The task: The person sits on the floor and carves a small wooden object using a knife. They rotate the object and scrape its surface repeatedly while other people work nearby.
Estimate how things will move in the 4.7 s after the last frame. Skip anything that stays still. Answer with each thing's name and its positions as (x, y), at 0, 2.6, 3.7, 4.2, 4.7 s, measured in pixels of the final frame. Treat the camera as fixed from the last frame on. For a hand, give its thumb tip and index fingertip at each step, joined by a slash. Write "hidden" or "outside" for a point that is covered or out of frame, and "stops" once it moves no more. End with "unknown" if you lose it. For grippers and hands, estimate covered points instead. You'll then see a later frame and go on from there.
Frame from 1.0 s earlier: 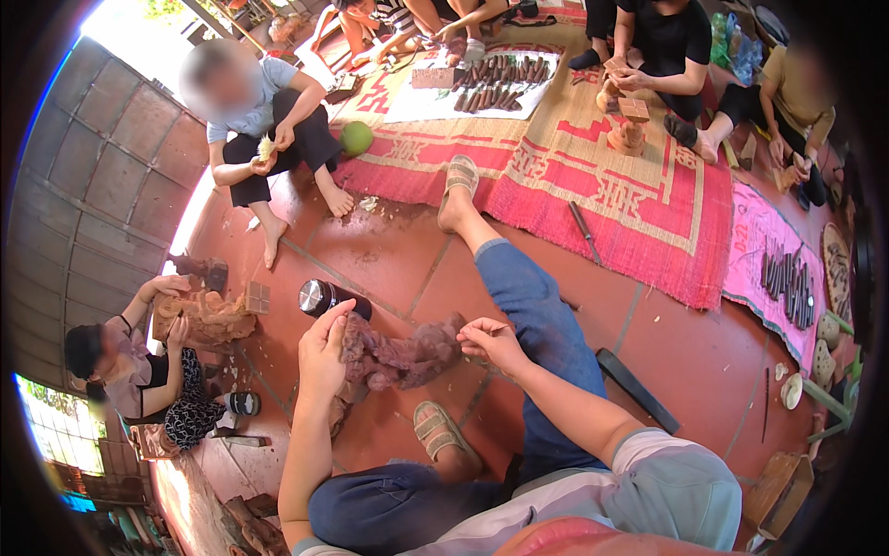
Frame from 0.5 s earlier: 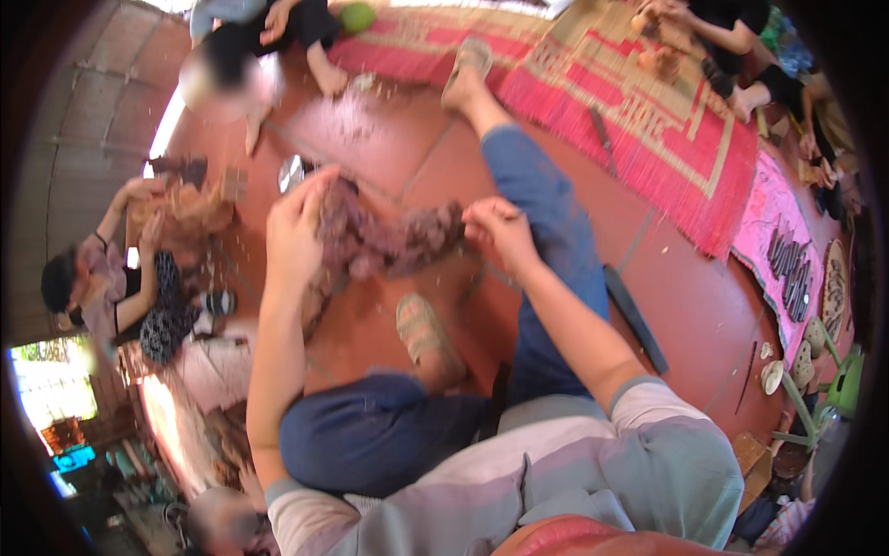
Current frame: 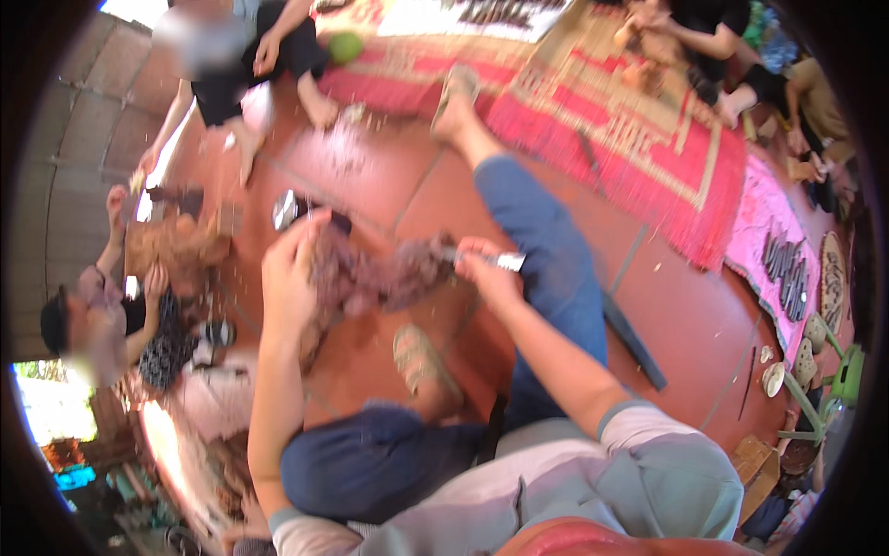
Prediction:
flat steel carving knife: (489, 259) (485, 246) (511, 226) (496, 233) (485, 241)
left hand: (313, 228)/(327, 218) outside unknown

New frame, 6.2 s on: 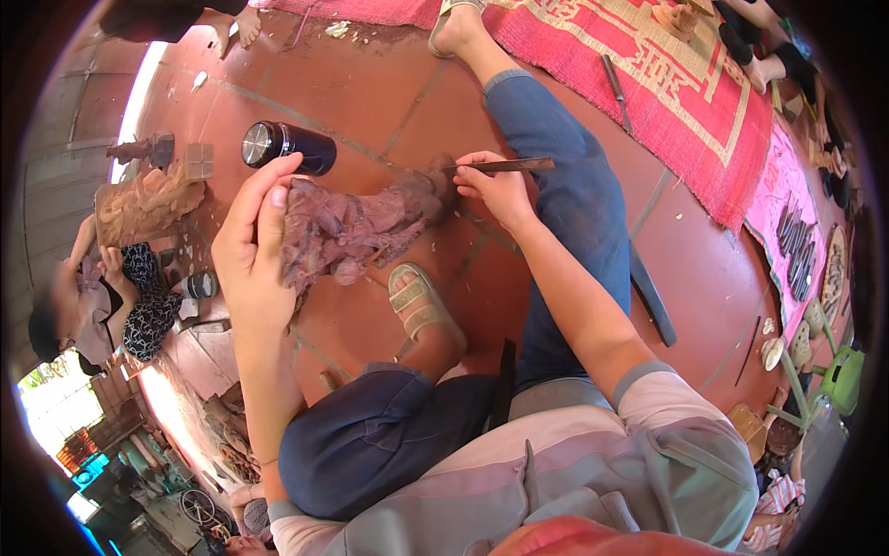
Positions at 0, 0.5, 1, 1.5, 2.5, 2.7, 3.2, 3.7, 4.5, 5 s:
dark reddish wooden statue: (358, 227) (355, 217) (364, 219) stops
flat steel carving knife: (503, 165) (474, 162) (466, 162) (453, 160) (448, 152) (447, 156) (450, 155) (455, 151) (454, 155) (460, 158)
left hand: (278, 185)/(298, 169) (279, 163)/(301, 151) (279, 171)/(295, 155) (290, 170)/(306, 152) stops
right hand: (462, 170)/(462, 163) (441, 173)/(444, 170) (437, 171)/(441, 167) (429, 177)/(431, 170) stops

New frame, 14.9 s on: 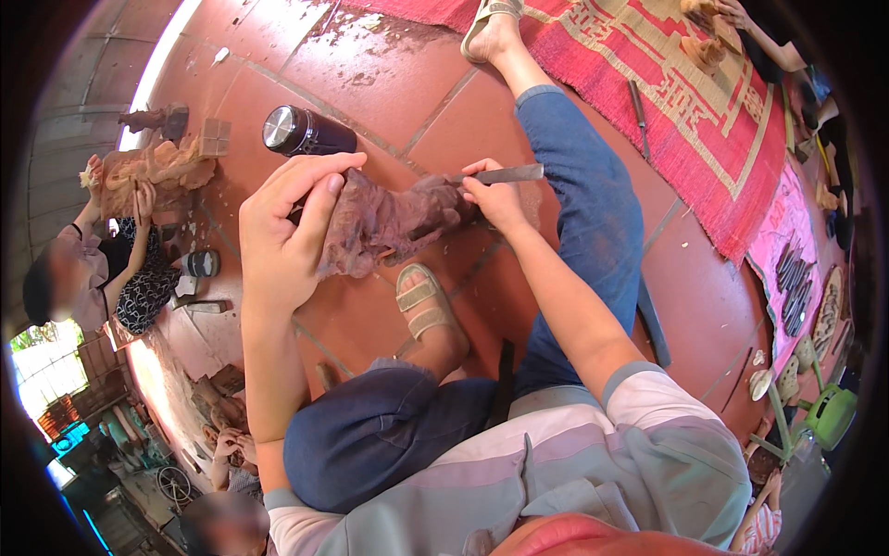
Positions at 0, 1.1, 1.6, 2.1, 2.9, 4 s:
flat steel carving knife: (501, 175) (488, 171) (488, 165) (471, 172) stops
right hand: (465, 179)/(466, 174) (449, 179)/(453, 177) stops

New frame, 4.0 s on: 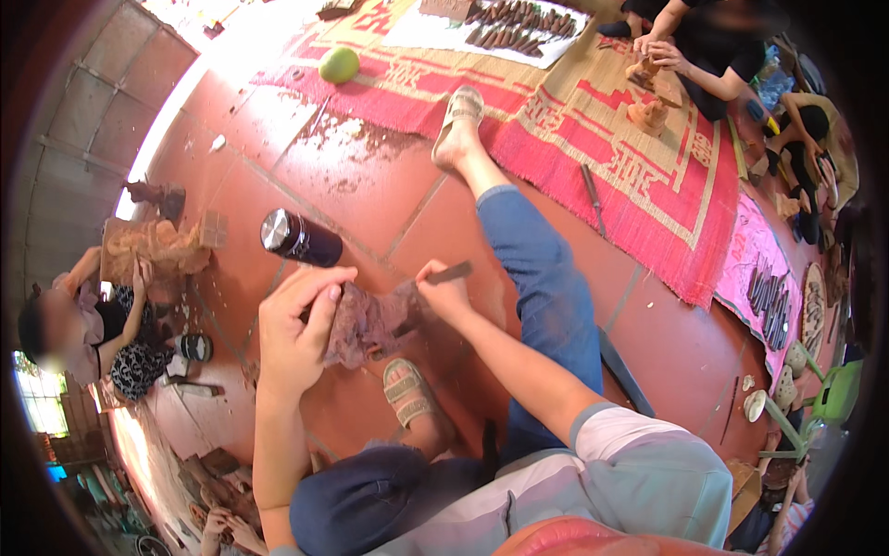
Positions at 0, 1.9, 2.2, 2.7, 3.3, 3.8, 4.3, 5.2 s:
flat steel carving knife: (446, 274) (461, 254) (461, 262) (450, 273) (443, 272) (468, 255) (629, 340) (615, 380)
left hand: (333, 287)/(344, 273) (336, 284)/(349, 270) (336, 283)/(349, 269) (338, 288)/(352, 274) (341, 281)/(355, 268) (345, 273)/(355, 259) (338, 232)/(347, 231) (318, 261)/(317, 245)
right hand: (423, 280)/(425, 279) (423, 276)/(426, 275) (425, 279)/(429, 277) (420, 280)/(427, 280) (421, 278)/(427, 279) (439, 268)/(444, 267) (582, 334)/(594, 319) (567, 383)/(571, 370)

